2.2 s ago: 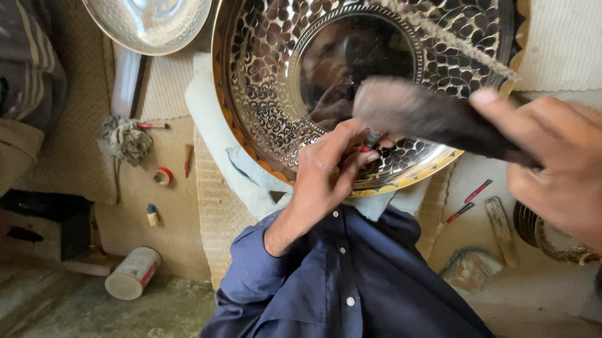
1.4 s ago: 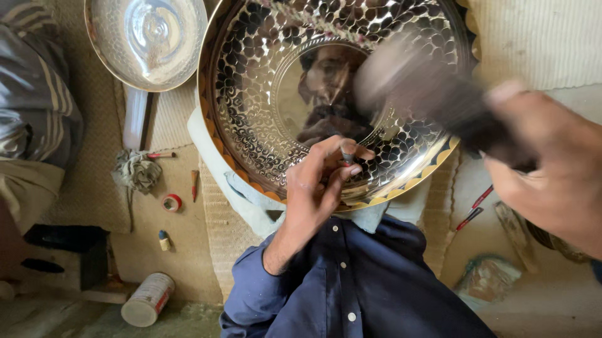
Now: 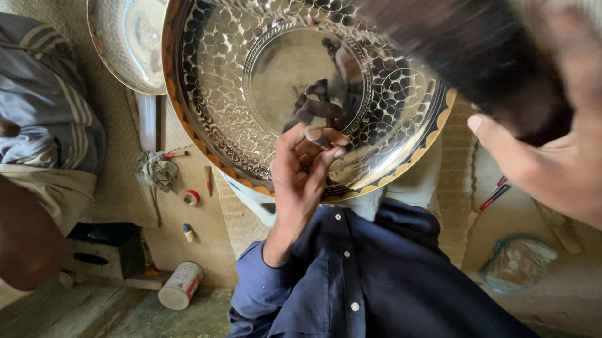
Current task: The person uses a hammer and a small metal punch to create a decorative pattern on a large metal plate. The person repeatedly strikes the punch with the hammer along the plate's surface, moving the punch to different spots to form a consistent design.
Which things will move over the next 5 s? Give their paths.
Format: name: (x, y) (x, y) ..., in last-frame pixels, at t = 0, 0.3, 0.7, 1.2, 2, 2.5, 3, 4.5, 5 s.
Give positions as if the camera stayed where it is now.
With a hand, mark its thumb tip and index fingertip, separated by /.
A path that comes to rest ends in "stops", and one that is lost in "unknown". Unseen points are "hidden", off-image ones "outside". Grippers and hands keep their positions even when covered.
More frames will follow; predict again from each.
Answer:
dark wooden mallet: (480, 56) (393, 78) (377, 91) (378, 115) (375, 106) (522, 136) (447, 106) (396, 117) (411, 75)
small metal punch with red band: (321, 141) (321, 138) (321, 138) (323, 141) (327, 145) (300, 127) (317, 124) hidden (332, 131)
left hand: (335, 152)/(317, 130) (333, 151)/(318, 130) (332, 152)/(316, 132) (328, 149)/(317, 136) (331, 149)/(319, 129) (323, 138)/(292, 113) (331, 138)/(315, 116) (331, 135)/(330, 128) (336, 136)/(331, 119)
right hand: (475, 120)/(478, 49) (479, 127)/(442, 52) (471, 110)/(399, 71) (470, 98)/(396, 82) (476, 98)/(405, 77) (436, 147)/(478, 128) (450, 149)/(488, 113) (474, 108)/(432, 85) (488, 111)/(429, 76)

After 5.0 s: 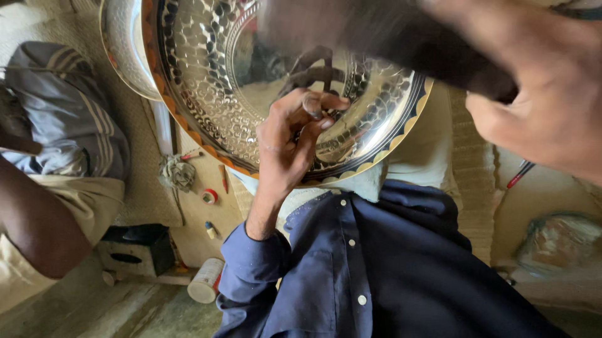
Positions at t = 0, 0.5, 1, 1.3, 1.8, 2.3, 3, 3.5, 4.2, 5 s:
dark wooden mallet: (395, 38) (383, 68) (381, 57) (377, 68) (378, 48) (374, 57) (378, 62) (382, 50) (370, 68) (358, 56)
small metal punch with red band: (317, 112) (302, 108) (288, 105) (308, 115) (306, 108) (309, 109) (312, 110) (312, 111) (287, 124) (308, 120)
left hand: (324, 117)/(313, 98) (322, 114)/(313, 97) (312, 114)/(277, 93) (320, 123)/(301, 105) (311, 122)/(298, 97) (316, 120)/(305, 96) (321, 118)/(309, 94) (319, 121)/(310, 93) (310, 132)/(272, 108) (324, 132)/(304, 104)
right hand: (493, 68)/(411, 33) (496, 72)/(440, 48) (480, 68)/(409, 30) (483, 46)/(403, 35) (485, 67)/(413, 53) (459, 66)/(422, 53) (496, 62)/(407, 40) (481, 62)/(402, 37) (473, 56)/(392, 39) (479, 62)/(376, 48)

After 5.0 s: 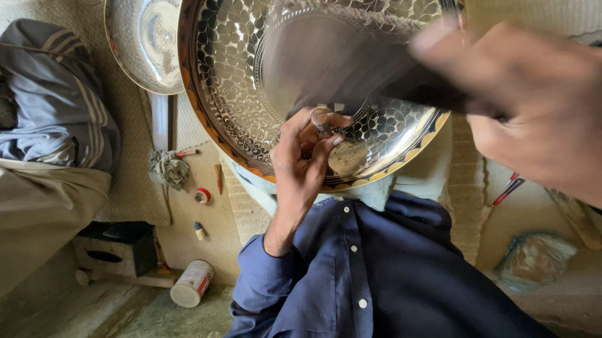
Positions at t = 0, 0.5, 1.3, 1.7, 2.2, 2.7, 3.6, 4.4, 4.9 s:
dark wooden mallet: (381, 70) (385, 91) (386, 99) (385, 88) (401, 80) (398, 93) (550, 184) (538, 181) (517, 163)
small metal punch with red band: (323, 126) (325, 127) (328, 135) (330, 131) (322, 125) (321, 128) (388, 163) (386, 154) (385, 157)
left hand: (335, 138)/(322, 110) (337, 134)/(321, 113) (337, 139)/(328, 117) (337, 139)/(326, 113) (334, 135)/(324, 111) (335, 134)/(317, 113) (363, 163)/(413, 159) (370, 165)/(414, 151) (373, 168)/(418, 148)
right hand: (489, 88)/(402, 66) (487, 96)/(405, 57) (476, 95)/(414, 56) (475, 91)/(413, 51) (488, 85)/(427, 43) (498, 108)/(418, 61) (469, 207)/(536, 196) (478, 195)/(564, 191) (480, 187)/(553, 167)

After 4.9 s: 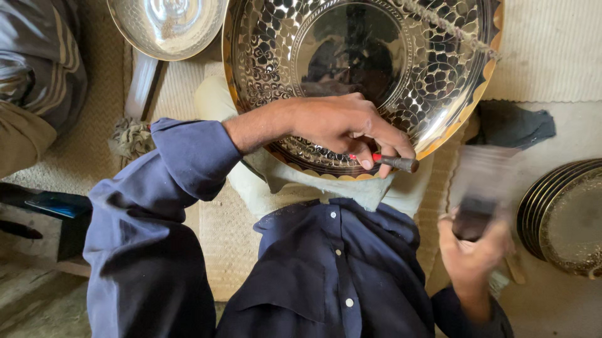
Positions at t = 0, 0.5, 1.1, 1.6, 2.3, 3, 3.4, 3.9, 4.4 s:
dark wooden mallet: (482, 192) (450, 189) (448, 193) (471, 198) (473, 135) (400, 116) (408, 89) (405, 109) (416, 91)
small metal punch with red band: (388, 161) (382, 160) (384, 164) (393, 150) (330, 136) (334, 144) (333, 132) (334, 137) (336, 131)
left hand: (373, 170)/(420, 157) (369, 170)/(415, 156) (369, 166)/(416, 163) (357, 146)/(409, 151) (342, 153)/(327, 115) (345, 151)/(322, 122) (346, 147)/(329, 112) (344, 149)/(322, 111) (346, 148)/(333, 112)
right hand: (446, 211)/(512, 197) (453, 217)/(496, 197) (454, 215)/(487, 199) (437, 217)/(472, 210) (454, 184)/(498, 144) (475, 149)/(427, 100) (481, 126)/(432, 74) (500, 134)/(433, 89) (496, 147)/(437, 86)

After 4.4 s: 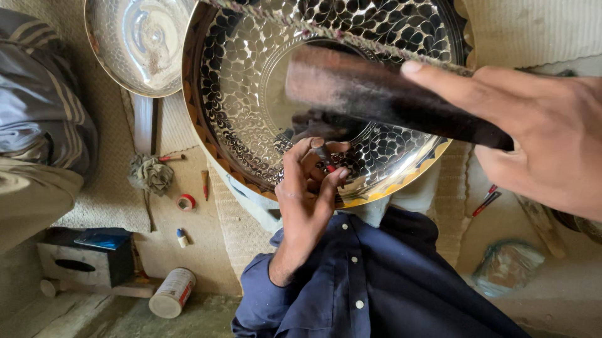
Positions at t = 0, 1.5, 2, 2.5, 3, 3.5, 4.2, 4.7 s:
dark wooden mallet: (400, 99) (404, 122) (406, 125) (413, 113) (407, 130) (416, 107) (414, 123) (405, 129)
left hand: (339, 170)/(317, 140) (341, 172)/(327, 140) (342, 169)/(328, 137) (343, 170)/(329, 137) (342, 170)/(327, 136) (340, 169)/(328, 138) (337, 168)/(325, 139) (340, 168)/(330, 138)
right hand: (497, 143)/(420, 92) (494, 121)/(419, 99) (492, 146)/(426, 102) (482, 152)/(429, 89) (492, 148)/(428, 98) (491, 149)/(438, 95) (502, 132)/(441, 110) (493, 150)/(447, 109)

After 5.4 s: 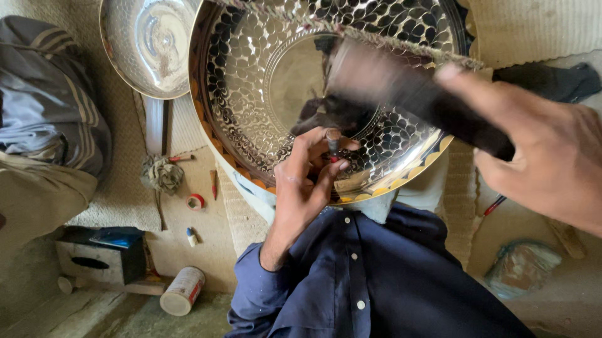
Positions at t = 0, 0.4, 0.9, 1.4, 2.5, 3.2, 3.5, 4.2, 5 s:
dark wooden mallet: (423, 99) (422, 99) (407, 125) (423, 95) (418, 94) (411, 122) (420, 95) (412, 123) (412, 115)
small metal punch with red band: (333, 147) (334, 150) (334, 156) (327, 147) (329, 148) (329, 150) (328, 147) (329, 151) (301, 146)
left hand: (343, 160)/(332, 129) (343, 162)/(332, 133) (340, 163)/(330, 135) (337, 157)/(326, 129) (339, 164)/(325, 132) (340, 163)/(325, 126) (339, 162)/(326, 127) (337, 162)/(325, 128) (321, 157)/(293, 131)
right hand: (485, 142)/(447, 82) (484, 140)/(448, 82) (494, 132)/(435, 93) (487, 139)/(455, 67) (492, 143)/(434, 92) (496, 150)/(435, 94) (490, 148)/(438, 86) (501, 150)/(438, 91) (496, 135)/(440, 83)

